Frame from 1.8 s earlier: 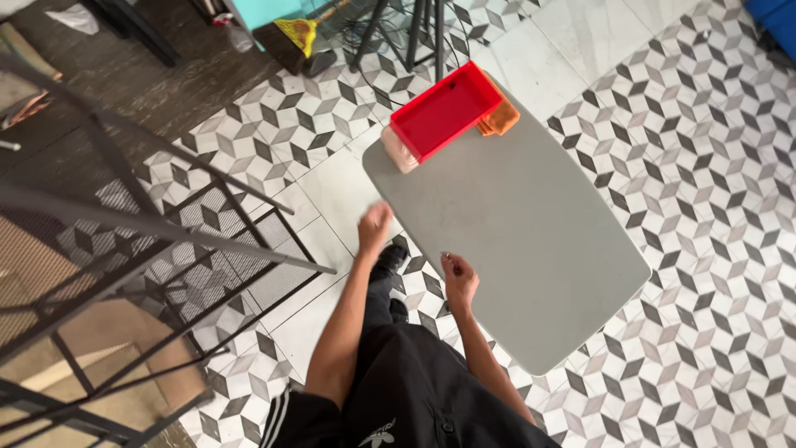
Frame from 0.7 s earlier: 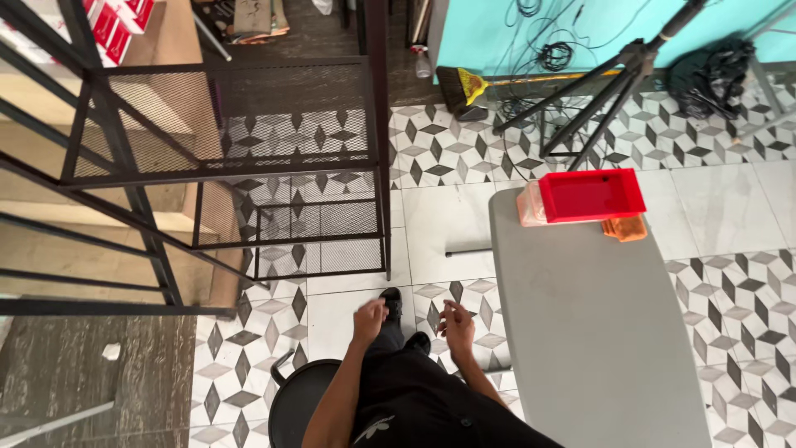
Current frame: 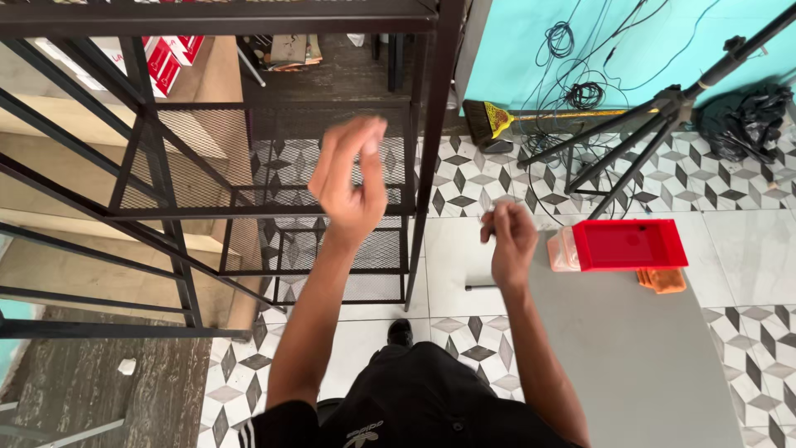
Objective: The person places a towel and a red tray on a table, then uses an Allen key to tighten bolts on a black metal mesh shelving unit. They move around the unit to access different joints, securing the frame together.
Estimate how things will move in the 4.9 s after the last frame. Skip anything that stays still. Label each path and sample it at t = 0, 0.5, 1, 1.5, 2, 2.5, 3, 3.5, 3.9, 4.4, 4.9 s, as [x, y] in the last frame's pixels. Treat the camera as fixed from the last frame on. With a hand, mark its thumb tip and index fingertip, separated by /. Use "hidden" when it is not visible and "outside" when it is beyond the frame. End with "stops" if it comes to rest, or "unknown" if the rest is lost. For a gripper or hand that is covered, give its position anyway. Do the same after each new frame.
silver Allen key: [499, 209] [508, 116] [479, 48] [476, 37] [470, 22] [480, 23] [475, 32] outside outside outside [469, 0]
left hand: [371, 136]/[377, 122] outside outside outside outside [458, 10]/outside [459, 13]/outside [459, 11]/outside outside outside outside
right hand: [501, 207]/[494, 208] [518, 119]/[507, 115] [492, 58]/[479, 50] [489, 20]/[476, 26] [477, 25]/[472, 30] [469, 42]/[469, 43] [486, 32]/[472, 13] outside outside outside outside

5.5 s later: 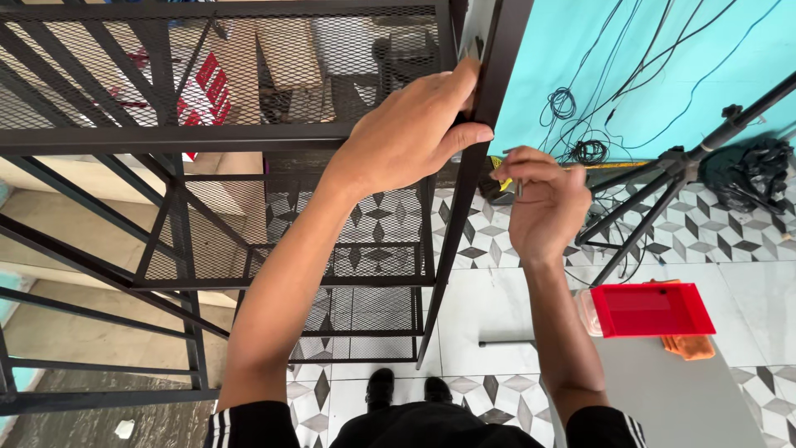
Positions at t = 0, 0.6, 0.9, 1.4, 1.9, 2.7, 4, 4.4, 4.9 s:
silver Allen key: [517, 177] [526, 166] [518, 143] [484, 133] [479, 129] [500, 148] [513, 147] [535, 159] [525, 147]
left hand: [490, 134]/[478, 66] [497, 131]/[474, 81] [501, 124]/[482, 79] [491, 115]/[488, 74] [484, 120]/[487, 76] [504, 139]/[496, 98] [476, 169]/[479, 114] [476, 171]/[451, 153] [483, 146]/[495, 143]
right hand: [529, 165]/[517, 160] [529, 159]/[522, 148] [523, 143]/[514, 137] [493, 139]/[488, 128] [485, 134]/[485, 123] [496, 142]/[510, 137] [530, 151]/[530, 155] [546, 168]/[535, 154] [521, 159]/[519, 145]

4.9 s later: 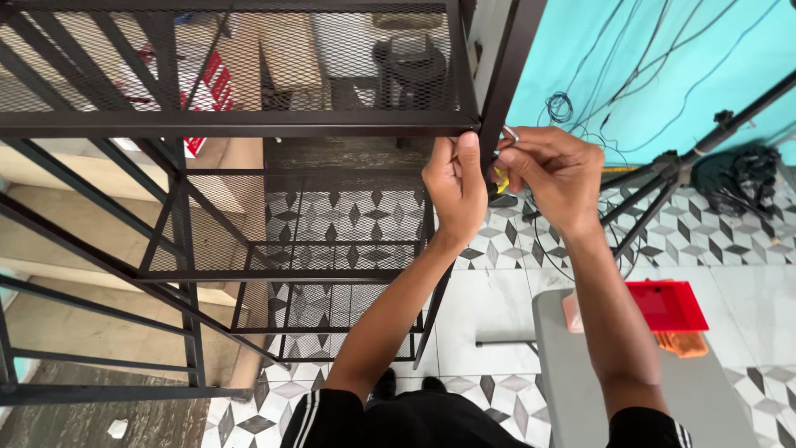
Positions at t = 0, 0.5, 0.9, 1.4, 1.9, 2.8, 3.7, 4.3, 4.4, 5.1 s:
silver Allen key: [510, 137] [520, 136] [537, 122] [546, 137] [543, 134] [525, 114] [517, 116] [515, 114] [514, 115] [522, 113]
small black bolt: [499, 119] [499, 119] [499, 119] [499, 119] [499, 119] [499, 119] [499, 119] [499, 119] [499, 119] [517, 92]
left hand: [469, 136]/[481, 134] [473, 140]/[483, 144] [475, 140]/[486, 149] [479, 136]/[491, 145] [477, 138]/[488, 143] [474, 123]/[488, 127] [467, 116]/[480, 120] [470, 117]/[481, 125] stops
right hand: [506, 149]/[504, 135] [533, 126]/[523, 123] [555, 117]/[551, 110] [564, 128]/[557, 115] [564, 125]/[562, 112] [542, 107]/[534, 95] [538, 117]/[537, 106] [532, 111]/[526, 101] [532, 111]/[526, 103] [532, 124]/[533, 89]

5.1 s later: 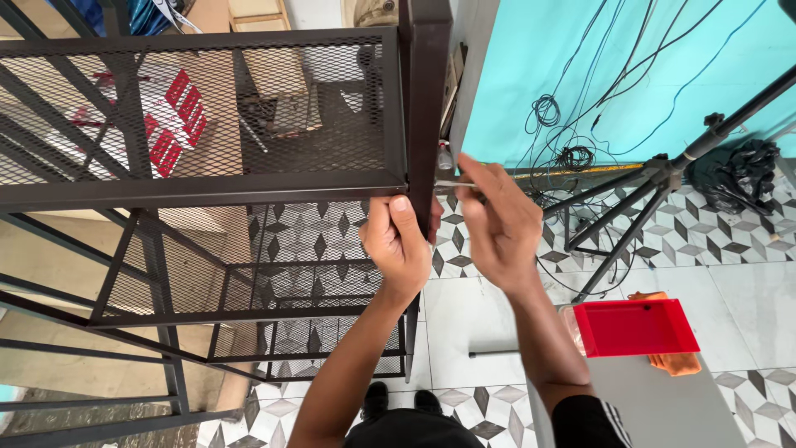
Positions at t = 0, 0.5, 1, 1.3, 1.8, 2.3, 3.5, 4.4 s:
silver Allen key: [459, 184] [466, 188] [466, 188] [475, 185] [474, 190] [475, 190] [475, 187] [475, 183]
right hand: [472, 195]/[468, 158] [482, 191]/[464, 175] [494, 188]/[478, 161] [496, 192]/[491, 162] [502, 197]/[505, 192] [498, 198]/[497, 196] [504, 194]/[487, 184] [504, 192]/[499, 194]

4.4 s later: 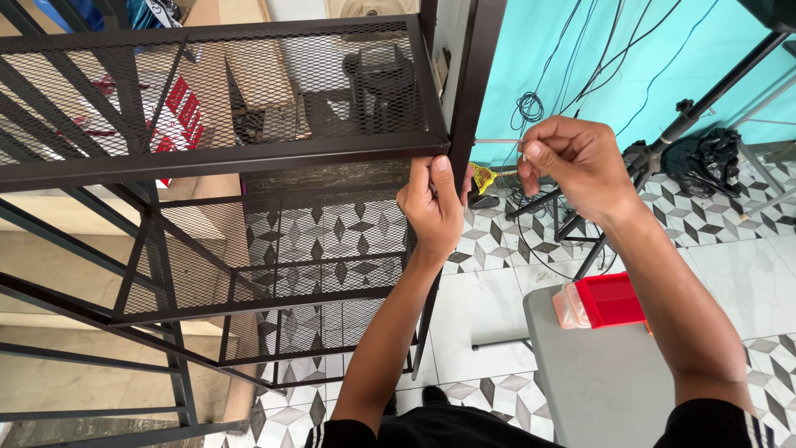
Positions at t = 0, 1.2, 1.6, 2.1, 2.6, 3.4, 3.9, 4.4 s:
silver Allen key: [500, 142] [490, 137] [485, 142] [479, 138] stops
small black bolt: [474, 142] [464, 140] [461, 141] [457, 138] [455, 140] [461, 135] [464, 135] [467, 135]
left hand: [442, 159]/[456, 158] [433, 155]/[443, 148] [430, 155]/[442, 152] [428, 153]/[440, 154] [427, 156]/[438, 157] [427, 150]/[447, 148] [433, 150]/[459, 152] [438, 149]/[461, 149]
right hand: [528, 146]/[522, 151] [517, 128]/[518, 120] [516, 154]/[511, 147] [501, 141]/[501, 133] [492, 146]/[476, 132] [498, 144]/[472, 126] [495, 135]/[477, 129] [487, 141]/[485, 135]

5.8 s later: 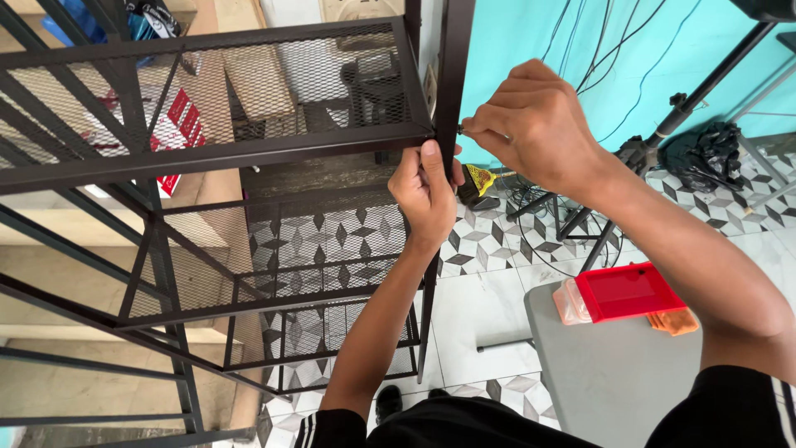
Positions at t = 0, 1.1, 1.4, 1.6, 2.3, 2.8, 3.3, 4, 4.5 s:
silver Allen key: [500, 134] [489, 125] [488, 123] [487, 122] [485, 126] [466, 128] [480, 127] [488, 129] [472, 132]
right hand: [470, 133]/[479, 130] [473, 127]/[474, 120] [483, 126]/[469, 119] [486, 125]/[472, 119] [475, 129]/[466, 117] [472, 135]/[468, 125] [467, 137]/[470, 124] [467, 132]/[475, 124] [477, 140]/[467, 126]

